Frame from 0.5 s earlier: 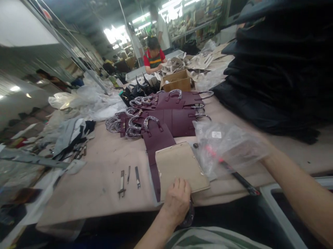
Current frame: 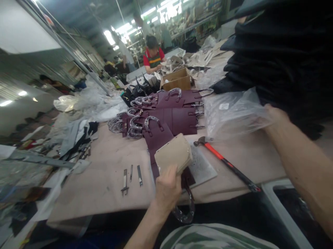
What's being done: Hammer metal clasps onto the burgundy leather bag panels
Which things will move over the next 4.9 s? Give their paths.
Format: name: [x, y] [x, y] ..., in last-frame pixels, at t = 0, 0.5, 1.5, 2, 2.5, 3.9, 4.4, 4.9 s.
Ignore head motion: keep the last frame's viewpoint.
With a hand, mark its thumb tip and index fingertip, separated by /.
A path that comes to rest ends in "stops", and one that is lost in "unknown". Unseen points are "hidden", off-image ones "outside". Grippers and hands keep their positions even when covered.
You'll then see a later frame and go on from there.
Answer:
notebook with tan cover: [174, 156] [155, 155] [172, 173] [171, 172] [172, 152] [171, 151] [170, 148] [171, 146]
left hand: [176, 173]/[180, 166] [143, 160]/[142, 155] [170, 186]/[164, 177] [174, 189]/[178, 187] [172, 192]/[168, 186] [155, 146]/[155, 151] [158, 145]/[153, 149] [159, 146]/[152, 144]

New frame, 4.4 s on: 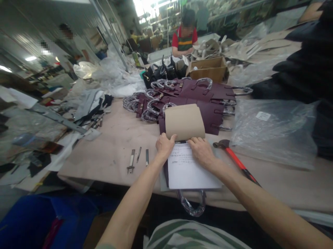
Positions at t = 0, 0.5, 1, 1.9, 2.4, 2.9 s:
black pen: [185, 142] [189, 146] [198, 178] [223, 158] [204, 162] [202, 155]
left hand: [175, 135]/[167, 137] [175, 137]/[168, 133] [186, 178]/[190, 174] [185, 172]/[188, 173] [181, 172]/[185, 171] [181, 165]/[185, 165]
right hand: [193, 146]/[190, 145] [197, 144]/[196, 146] [198, 177]/[198, 180] [223, 152]/[220, 155] [193, 159]/[194, 162] [192, 155]/[194, 158]

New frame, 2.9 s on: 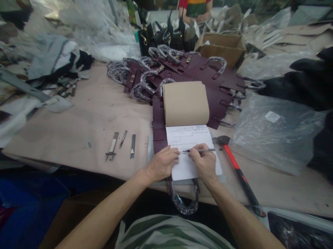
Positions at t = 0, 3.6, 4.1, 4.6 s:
black pen: [199, 150] [200, 164] stops
right hand: [191, 149]/[192, 153] [189, 160]/[190, 163] stops

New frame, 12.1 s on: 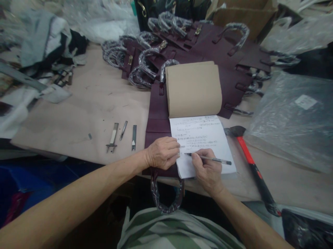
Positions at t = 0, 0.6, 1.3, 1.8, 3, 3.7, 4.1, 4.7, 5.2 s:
burgundy leather bag panel with handles: [166, 124] [166, 124] [166, 127] [162, 127] [159, 125] stops
left hand: [178, 155]/[176, 156] [179, 154]/[178, 154] [163, 209]/[170, 206] [169, 171]/[176, 167] [180, 146]/[179, 147] stops

